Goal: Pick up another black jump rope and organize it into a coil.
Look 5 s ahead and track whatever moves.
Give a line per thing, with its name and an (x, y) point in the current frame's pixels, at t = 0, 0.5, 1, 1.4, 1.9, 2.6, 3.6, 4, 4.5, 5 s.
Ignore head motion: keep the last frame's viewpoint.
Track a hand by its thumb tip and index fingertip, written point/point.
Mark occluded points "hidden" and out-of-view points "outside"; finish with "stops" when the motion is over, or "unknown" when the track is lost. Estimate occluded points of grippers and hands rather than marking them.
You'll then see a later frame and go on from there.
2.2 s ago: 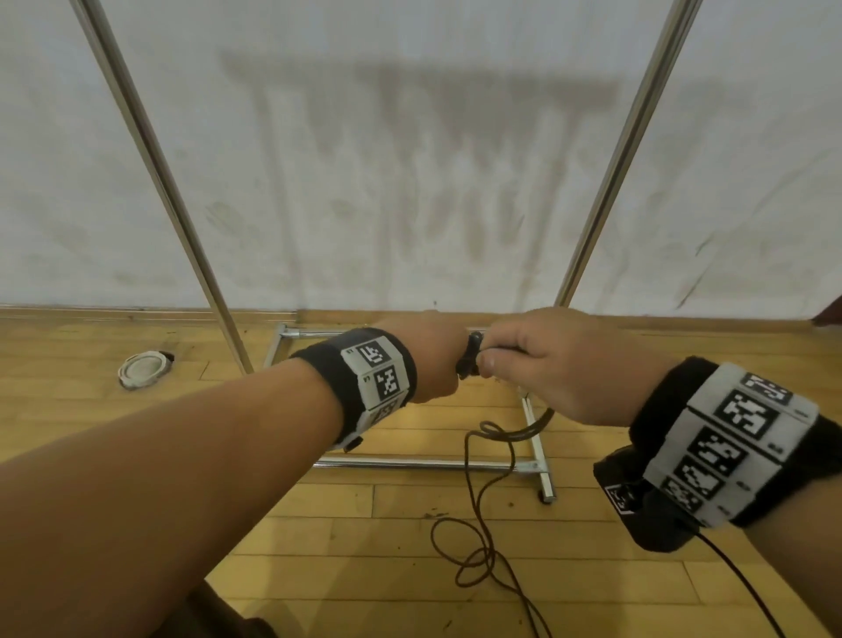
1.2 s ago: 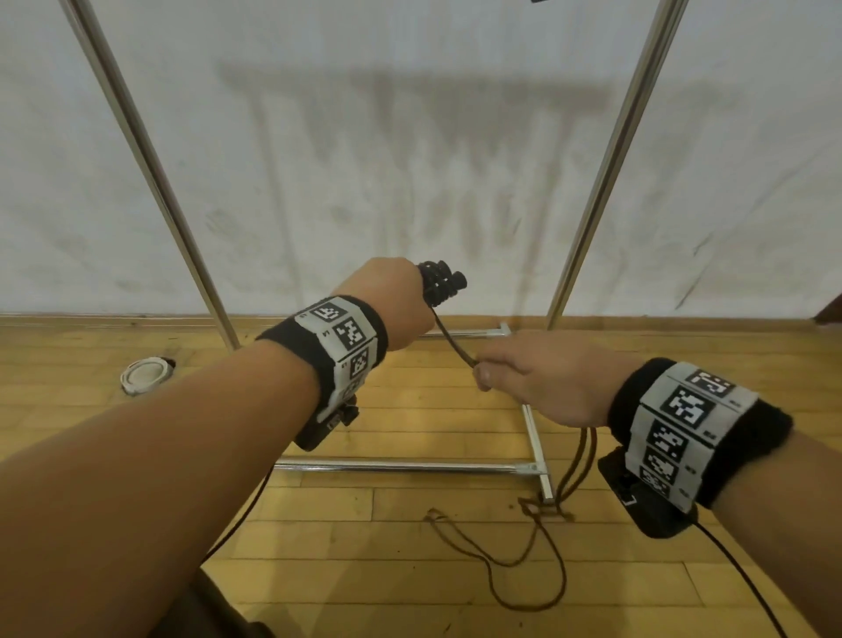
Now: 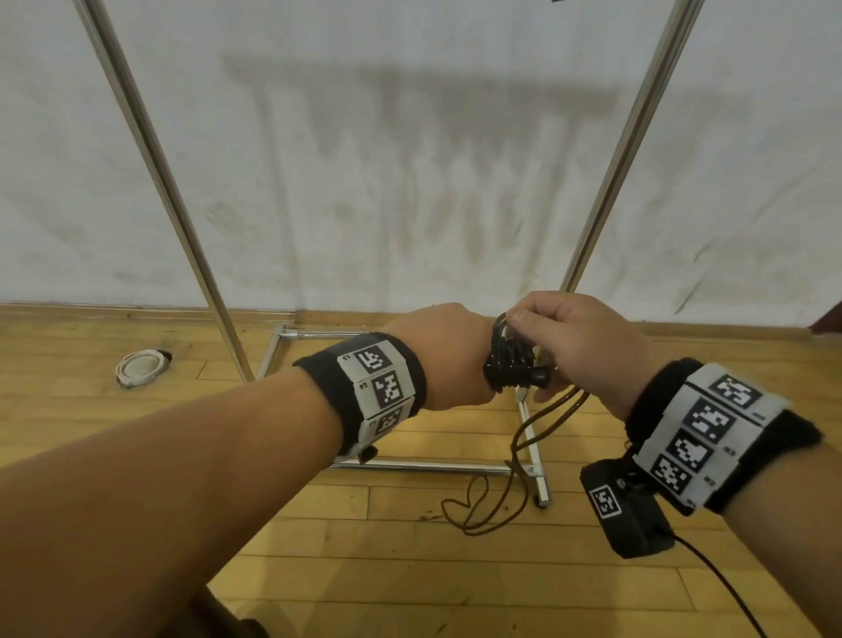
black jump rope: (508, 359) (499, 328) (502, 368) (492, 277) (477, 364) (499, 328) (474, 298) (483, 326) (482, 386) (468, 322)
left hand: (496, 371)/(481, 370) (509, 362)/(492, 351) (475, 378)/(459, 373) (473, 301)/(453, 304) (461, 360)/(447, 365) (492, 334)/(471, 307) (494, 273)/(483, 308) (501, 326)/(502, 343) (467, 411)/(474, 399) (490, 351)/(487, 339)
right hand: (508, 311)/(500, 336) (515, 266)/(518, 303) (508, 300)/(513, 331) (489, 314)/(493, 359) (477, 372)/(498, 377) (504, 307)/(516, 354) (487, 314)/(496, 357) (508, 358)/(522, 381) (479, 366)/(507, 380) (493, 353)/(499, 386)

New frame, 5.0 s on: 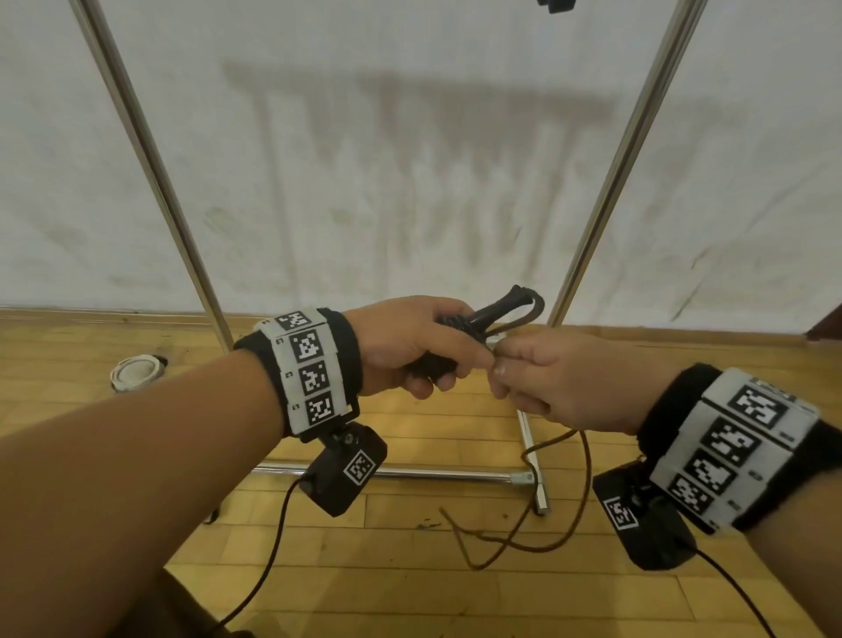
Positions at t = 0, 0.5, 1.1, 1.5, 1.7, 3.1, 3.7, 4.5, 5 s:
black jump rope: (467, 332) (473, 335) (499, 428) (473, 356) (477, 343) (463, 361) (473, 333) (484, 337) (473, 324)
left hand: (490, 361)/(487, 349) (499, 316)/(491, 359) (493, 451)/(491, 442) (484, 361)/(487, 362) (498, 352)/(496, 345) (487, 367)/(485, 367) (510, 310)/(505, 321) (514, 308)/(506, 338) (496, 291)/(496, 319)
right hand: (492, 362)/(499, 396) (502, 374)/(509, 397) (495, 398)/(499, 404) (496, 361)/(505, 386) (509, 357)/(512, 384) (489, 343)/(511, 364) (512, 302)/(517, 363) (516, 276)/(504, 313) (506, 277)/(493, 308)

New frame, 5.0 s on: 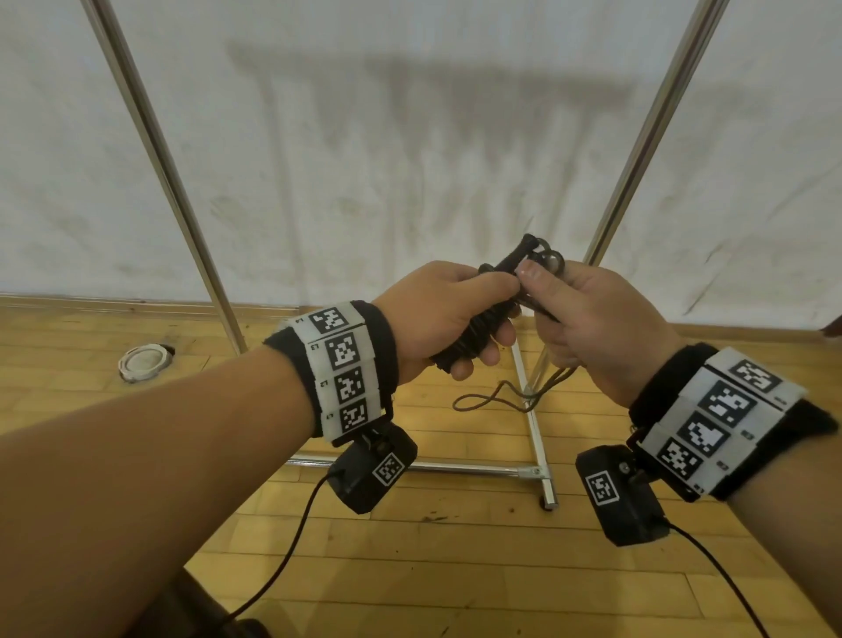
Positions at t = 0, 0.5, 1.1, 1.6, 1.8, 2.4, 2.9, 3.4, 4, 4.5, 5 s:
black jump rope: (487, 316) (498, 375) (469, 347) (470, 317) (486, 364) (463, 355) (468, 330) (513, 426) (460, 347) (475, 330) (456, 306)
left hand: (512, 282)/(511, 311) (530, 375)/(514, 394) (494, 323)/(487, 337) (514, 268)/(502, 322) (534, 353)/(516, 378) (491, 338)/(486, 339) (534, 304)/(516, 331) (509, 454)/(472, 451) (510, 326)/(497, 331) (519, 282)/(509, 319) (486, 255)/(486, 283)
right hand: (523, 268)/(508, 300) (525, 380)/(524, 394) (515, 315)/(510, 333) (519, 343)/(517, 373) (519, 374)/(522, 398) (497, 328)/(502, 335) (503, 359)/(506, 388) (502, 387)/(519, 391) (509, 317)/(520, 351) (529, 316)/(525, 346) (562, 260)/(527, 263)

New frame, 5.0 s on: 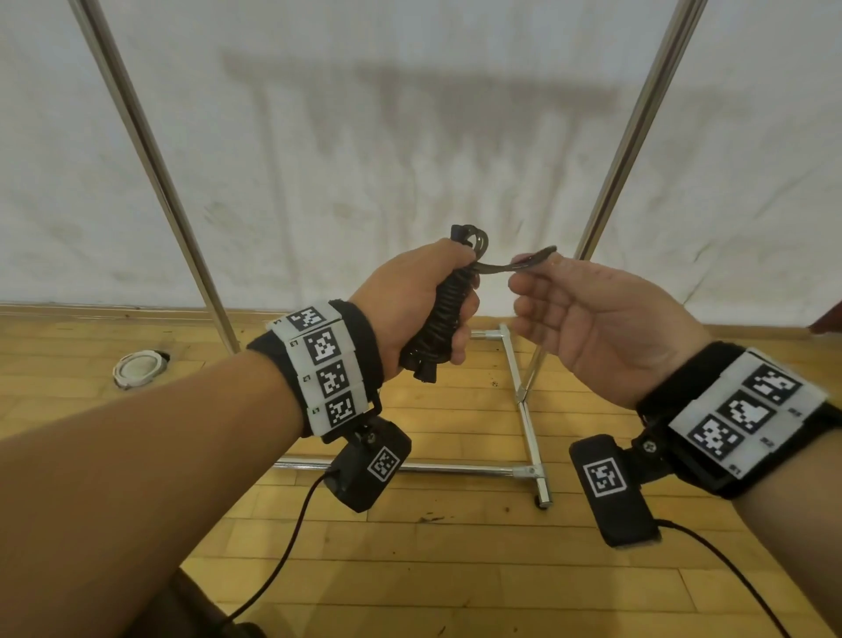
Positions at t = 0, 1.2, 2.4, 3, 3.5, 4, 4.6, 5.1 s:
black jump rope: (445, 306) (460, 336) (455, 349) (461, 343) (469, 332) (462, 329) (467, 348) (487, 316)
left hand: (473, 256)/(474, 284) (495, 296)/(489, 316) (503, 315)/(490, 336) (499, 307)/(495, 320) (508, 284)/(519, 294) (494, 283)/(506, 300) (511, 304)/(517, 317) (511, 314)/(498, 333)
right hand: (546, 261)/(513, 264) (514, 305)/(494, 316) (503, 292)/(480, 277) (517, 299)/(504, 310) (550, 265)/(525, 269) (524, 294)/(483, 268) (517, 293)/(498, 222) (509, 297)/(487, 268)

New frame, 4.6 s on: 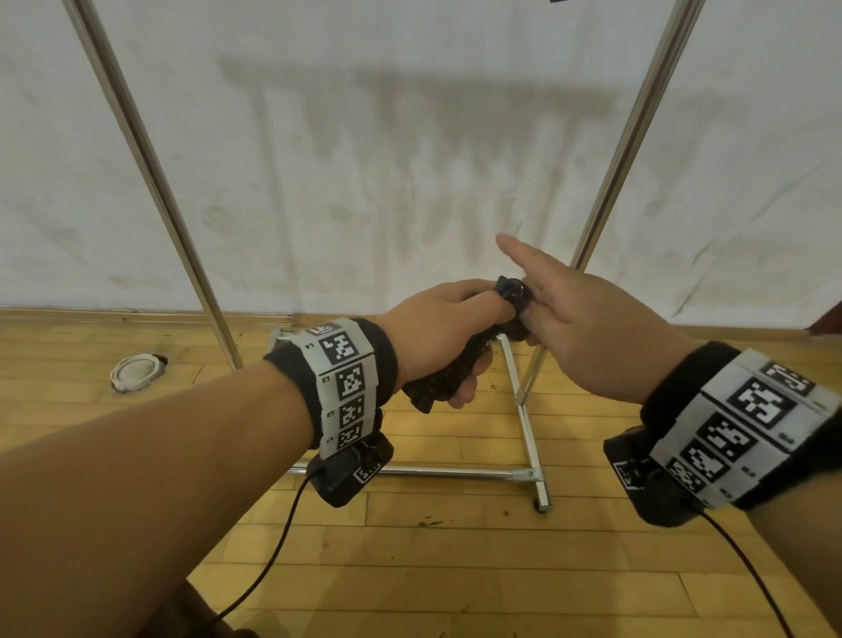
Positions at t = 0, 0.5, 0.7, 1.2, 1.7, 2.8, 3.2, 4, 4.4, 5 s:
black jump rope: (464, 353) (485, 321) (454, 381) (460, 393) (465, 372) (504, 340) (476, 386) (533, 372) (467, 327) (303, 2)
left hand: (508, 308)/(515, 322) (508, 318)/(496, 337) (508, 341)/(488, 377) (507, 343)/(488, 398) (520, 354)/(508, 352) (517, 358)/(518, 345) (553, 363)/(537, 363) (520, 328)/(515, 320) (457, 231)/(451, 253) outside
right hand: (514, 297)/(495, 226) (506, 301)/(484, 273) (508, 316)/(483, 307) (515, 344)/(494, 327) (530, 311)/(515, 292) (549, 288)/(556, 273) (539, 267)/(522, 259) (510, 275)/(509, 287) (467, 196)/(458, 199) outside

